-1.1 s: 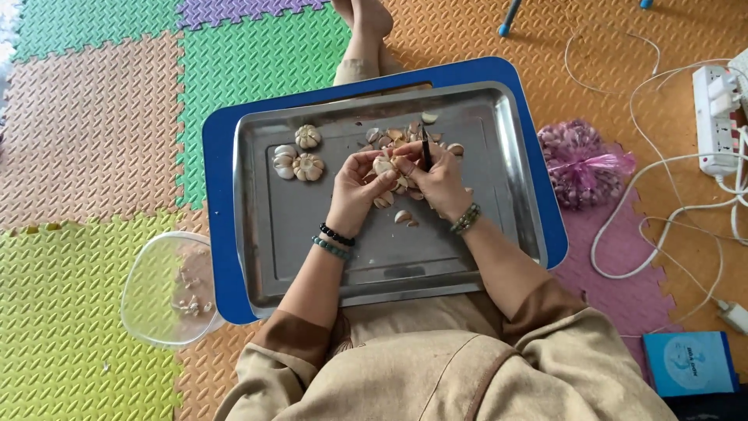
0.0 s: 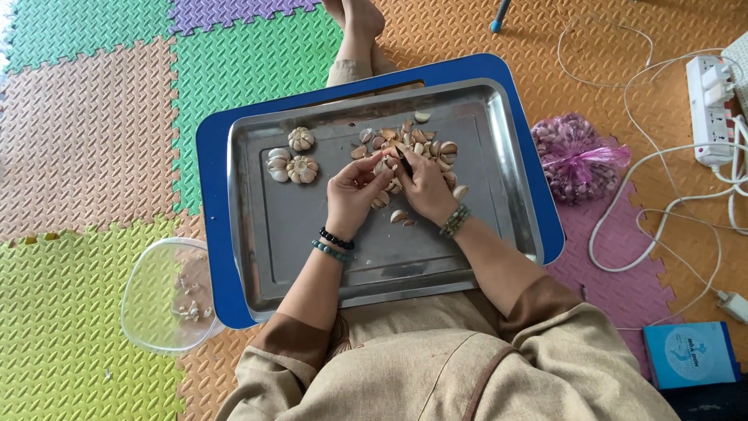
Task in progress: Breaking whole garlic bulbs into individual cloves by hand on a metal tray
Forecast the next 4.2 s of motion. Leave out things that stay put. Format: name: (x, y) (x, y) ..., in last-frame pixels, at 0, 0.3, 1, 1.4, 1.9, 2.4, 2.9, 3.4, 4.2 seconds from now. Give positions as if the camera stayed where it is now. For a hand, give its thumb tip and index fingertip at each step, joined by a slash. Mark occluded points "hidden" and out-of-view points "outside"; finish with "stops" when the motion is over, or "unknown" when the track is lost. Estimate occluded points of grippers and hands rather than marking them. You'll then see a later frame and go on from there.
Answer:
small black knife: (404, 161) (436, 140) (412, 156) (431, 147) (426, 148) (413, 160) (425, 149) (420, 152) (403, 165)
left hand: (391, 175)/(379, 155) (381, 165)/(376, 147) (382, 168)/(376, 151) (372, 162)/(370, 160) (372, 162)/(374, 158) (383, 169)/(389, 169) (371, 164)/(366, 139) (384, 169)/(377, 159) (385, 169)/(380, 157)
right hand: (390, 157)/(389, 155) (414, 137)/(399, 139) (390, 154)/(382, 149) (409, 142)/(401, 139) (400, 147)/(398, 142) (390, 159)/(388, 149) (399, 150)/(399, 141) (391, 157)/(390, 153) (387, 162)/(385, 150)

